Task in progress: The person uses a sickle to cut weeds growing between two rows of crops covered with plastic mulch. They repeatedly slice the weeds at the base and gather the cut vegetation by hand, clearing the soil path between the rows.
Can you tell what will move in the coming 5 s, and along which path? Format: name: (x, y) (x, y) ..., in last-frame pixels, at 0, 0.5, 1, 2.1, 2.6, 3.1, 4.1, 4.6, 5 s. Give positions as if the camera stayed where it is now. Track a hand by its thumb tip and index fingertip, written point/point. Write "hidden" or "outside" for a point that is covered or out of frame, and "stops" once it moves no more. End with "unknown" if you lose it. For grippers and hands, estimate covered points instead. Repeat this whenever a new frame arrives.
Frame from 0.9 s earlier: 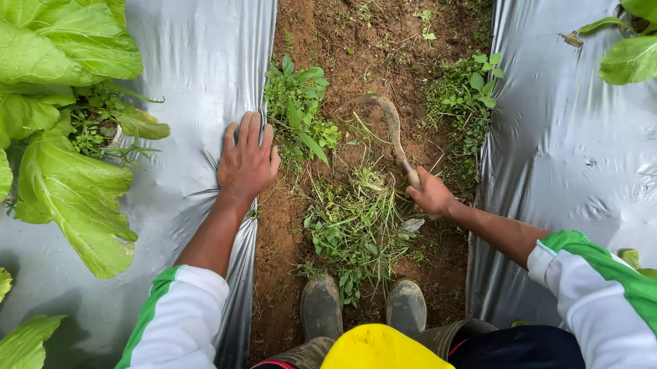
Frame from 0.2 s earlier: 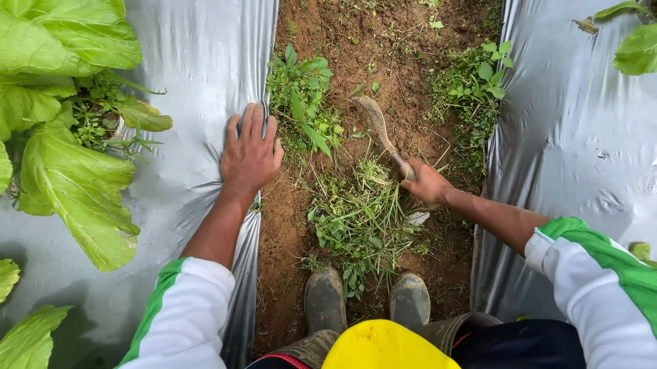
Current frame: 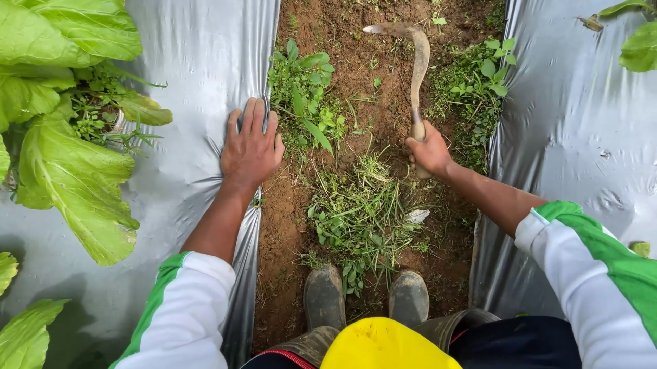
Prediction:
curved sickle with wooden handle: (416, 87) (399, 156) (384, 159) (385, 176) (406, 121) (428, 102) (396, 184) (410, 158) (379, 257)
right hand: (407, 141)/(409, 134) (415, 195)/(415, 186) (402, 191)/(398, 185) (410, 201)/(403, 188) (407, 168)/(410, 158) (412, 153)/(417, 144) (422, 219)/(418, 197) (426, 181)/(430, 188) (396, 254)/(429, 256)

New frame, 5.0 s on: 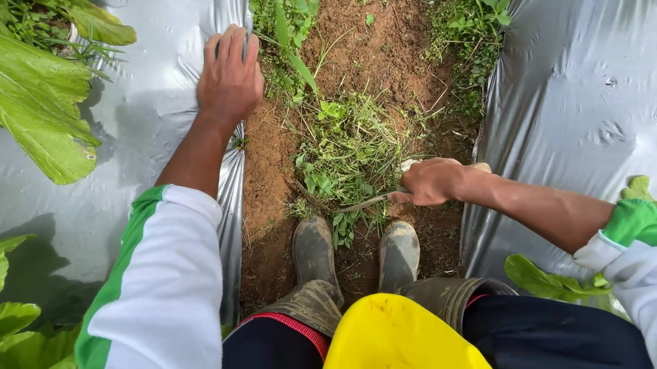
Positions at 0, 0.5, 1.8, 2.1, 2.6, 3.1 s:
curved sickle with wooden handle: (372, 201) (397, 161) (420, 109) (438, 99) (408, 151) (398, 193)
pile of cut green weeds: (347, 156) (354, 145) (364, 129) (364, 125) (362, 138) (364, 153)
left hand: (254, 69)/(254, 37) (256, 66)/(252, 35) (346, 158)/(329, 128) (341, 157)/(326, 129) (353, 148)/(328, 117) (359, 157)/(340, 121)
right hand: (389, 198)/(423, 198) (395, 159)/(433, 159) (448, 139)/(442, 128) (454, 139)/(456, 131) (425, 179)/(419, 158) (401, 206)/(394, 195)

